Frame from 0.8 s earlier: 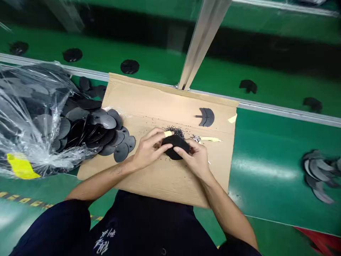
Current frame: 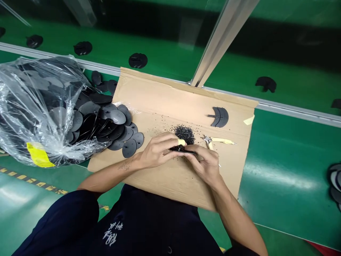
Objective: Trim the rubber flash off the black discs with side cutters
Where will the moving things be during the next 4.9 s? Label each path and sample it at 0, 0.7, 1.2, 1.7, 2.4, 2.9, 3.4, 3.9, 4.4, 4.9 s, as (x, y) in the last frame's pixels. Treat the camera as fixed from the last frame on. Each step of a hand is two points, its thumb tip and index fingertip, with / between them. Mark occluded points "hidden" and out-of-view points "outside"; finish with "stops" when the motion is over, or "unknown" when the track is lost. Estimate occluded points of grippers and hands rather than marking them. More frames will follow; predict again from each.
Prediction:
yellow-handled side cutters: (212, 143) (212, 143) (212, 143) (212, 143) (212, 143) (212, 143) (212, 143) (208, 152) (196, 153) (195, 155)
black rubber disc: (181, 149) (180, 156) (180, 157) (181, 157) (179, 155) (174, 166) (176, 149) (171, 148) (176, 149) (174, 150)
left hand: (184, 153)/(187, 144) (181, 157)/(186, 150) (180, 156)/(186, 150) (183, 160)/(187, 152) (172, 157)/(184, 152) (180, 164)/(180, 163) (182, 154)/(185, 149) (182, 151)/(181, 145) stops
right hand: (184, 151)/(182, 149) (183, 155)/(178, 153) (183, 155)/(178, 154) (182, 156)/(178, 154) (187, 156)/(182, 154) (183, 162)/(180, 161) (196, 153)/(198, 139) (205, 153)/(201, 142) (191, 157)/(191, 145) (190, 157)/(190, 146)

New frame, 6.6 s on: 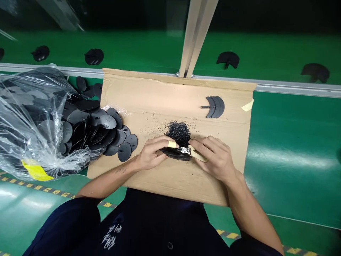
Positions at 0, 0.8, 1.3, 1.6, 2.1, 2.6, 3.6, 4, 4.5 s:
yellow-handled side cutters: (192, 152) (192, 147) (205, 157) (206, 147) (210, 135) stops
black rubber disc: (176, 154) (176, 148) (183, 146) (181, 131) (143, 61) (127, 59) stops
black rubber disc: (125, 151) (125, 151) (125, 151) (125, 151) (125, 151) (125, 151) (125, 151) (126, 144) (152, 136)
black crescent piece with stem: (228, 59) (228, 59) (228, 59) (228, 59) (228, 59) (228, 59) (192, 144) (200, 135) (175, 143)
left hand: (174, 151)/(179, 147) (175, 151)/(182, 144) (186, 151)/(193, 145) (178, 133)/(182, 132) (151, 59)/(148, 51) (176, 90)/(177, 86) (185, 145)/(187, 139) (132, 144)/(130, 137) (148, 132)/(150, 131)
right hand: (190, 150)/(186, 142) (196, 145)/(190, 139) (201, 150)/(195, 149) (202, 144)/(200, 136) (210, 134)/(206, 128) (202, 135)/(202, 131) (202, 144)/(194, 139) (195, 135)/(195, 127) (171, 142)/(173, 137)

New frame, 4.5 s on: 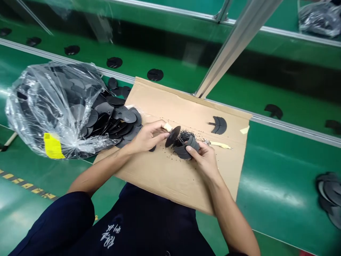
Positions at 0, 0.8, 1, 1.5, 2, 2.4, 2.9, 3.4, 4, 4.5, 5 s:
yellow-handled side cutters: (213, 144) (213, 144) (213, 144) (213, 144) (213, 144) (213, 144) (213, 144) (213, 144) (210, 147) (211, 152) (197, 159)
black rubber disc: (173, 137) (187, 150) (186, 151) (185, 151) (185, 151) (182, 151) (180, 154) (180, 155) (177, 150) (176, 151) (179, 152)
black crescent piece with stem: (187, 147) (195, 149) (193, 150) (192, 150) (192, 151) hidden hidden hidden hidden hidden hidden
left hand: (170, 132)/(169, 133) (177, 139)/(181, 139) (183, 147)/(183, 140) (182, 145)/(179, 145) (183, 147)/(183, 141) (184, 153)/(188, 144) (184, 156)/(188, 147) (184, 156)/(187, 149) (181, 153)/(186, 146) (183, 155)/(185, 147) (183, 157)/(184, 150)
right hand: (186, 145)/(185, 143) (187, 147)/(189, 151) (185, 149)/(187, 150) (184, 150)/(185, 150) (185, 148)/(186, 152) (183, 153)/(181, 151) (182, 155)/(179, 154) (182, 156)/(178, 154) (199, 153)/(206, 138) (206, 152)/(203, 143) (191, 159)/(191, 147)

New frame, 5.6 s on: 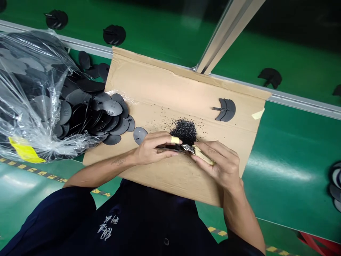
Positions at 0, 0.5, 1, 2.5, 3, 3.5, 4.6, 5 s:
yellow-handled side cutters: (197, 152) (201, 150) (186, 170) (198, 153) (196, 151) (206, 154) (220, 140) (236, 140)
black rubber disc: (172, 148) (171, 147) (182, 153) (181, 152) (184, 154) (183, 150) (170, 48) (168, 43)
left hand: (180, 154)/(182, 143) (177, 145)/(180, 142) (178, 148)/(181, 147) (176, 151)/(173, 147) (180, 155)/(185, 148) (181, 149)/(180, 143) (176, 46)/(171, 49) (243, 97)/(233, 100)
right hand: (192, 153)/(192, 142) (190, 154)/(194, 141) (189, 162)/(183, 158) (197, 147)/(195, 142) (193, 148)/(192, 140) (194, 152)/(195, 143) (218, 139)/(216, 133) (220, 139)/(215, 136)

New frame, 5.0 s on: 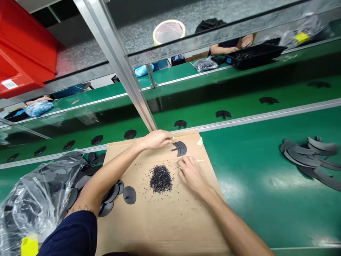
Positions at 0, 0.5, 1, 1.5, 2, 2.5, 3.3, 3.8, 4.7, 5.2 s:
black rubber disc: (130, 134) (130, 134) (130, 134) (124, 133) (107, 140) stops
black rubber disc: (129, 195) (129, 195) (129, 195) (129, 195) (129, 195) (146, 185) (151, 181) (159, 193) (161, 187) (159, 188)
black crescent piece with stem: (181, 124) (182, 123) (171, 167) (174, 165) (171, 169) (168, 177) (163, 180) (162, 188) (164, 185) (164, 186)
left hand: (171, 139)/(170, 142) (178, 124)/(180, 123) (140, 138)/(137, 139) (127, 132)/(125, 129) (119, 170)/(119, 173) (138, 184)/(141, 182) (144, 176)/(147, 173) (148, 178)/(151, 179) (149, 181)/(153, 177) (149, 183)/(153, 178)
right hand: (181, 167)/(178, 167) (180, 160)/(181, 148) (172, 169)/(167, 162) (172, 167)/(168, 161) (166, 171)/(163, 163) (156, 178)/(156, 170) (149, 181)/(151, 176) (147, 187)/(151, 185) (152, 182)/(154, 183) (151, 184)/(153, 183)

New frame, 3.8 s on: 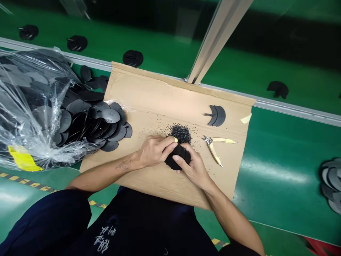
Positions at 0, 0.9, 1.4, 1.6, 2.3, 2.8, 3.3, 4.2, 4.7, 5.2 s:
yellow-handled side cutters: (214, 144) (214, 144) (214, 144) (214, 144) (214, 144) (214, 144) (214, 144) (214, 144) (215, 144) (192, 154)
black rubber disc: (177, 157) (182, 153) (180, 153) (180, 153) (179, 153) (177, 155) (174, 158) (173, 150) stops
left hand: (176, 144)/(176, 143) (181, 151)/(181, 143) (179, 153)/(181, 146) (179, 153)/(180, 148) (182, 158)/(182, 148) (180, 157)/(184, 147) (180, 161)/(182, 153) (179, 152)/(181, 144) (180, 154)/(182, 144) (180, 156)/(182, 146)
right hand: (172, 154)/(174, 150) (182, 152)/(180, 150) (180, 153)/(179, 151) (179, 154)/(179, 151) (181, 156)/(180, 152) (180, 155)/(176, 152) (179, 157)/(173, 154) (192, 155)/(195, 142) (211, 148)/(205, 139) (188, 160)/(188, 143)

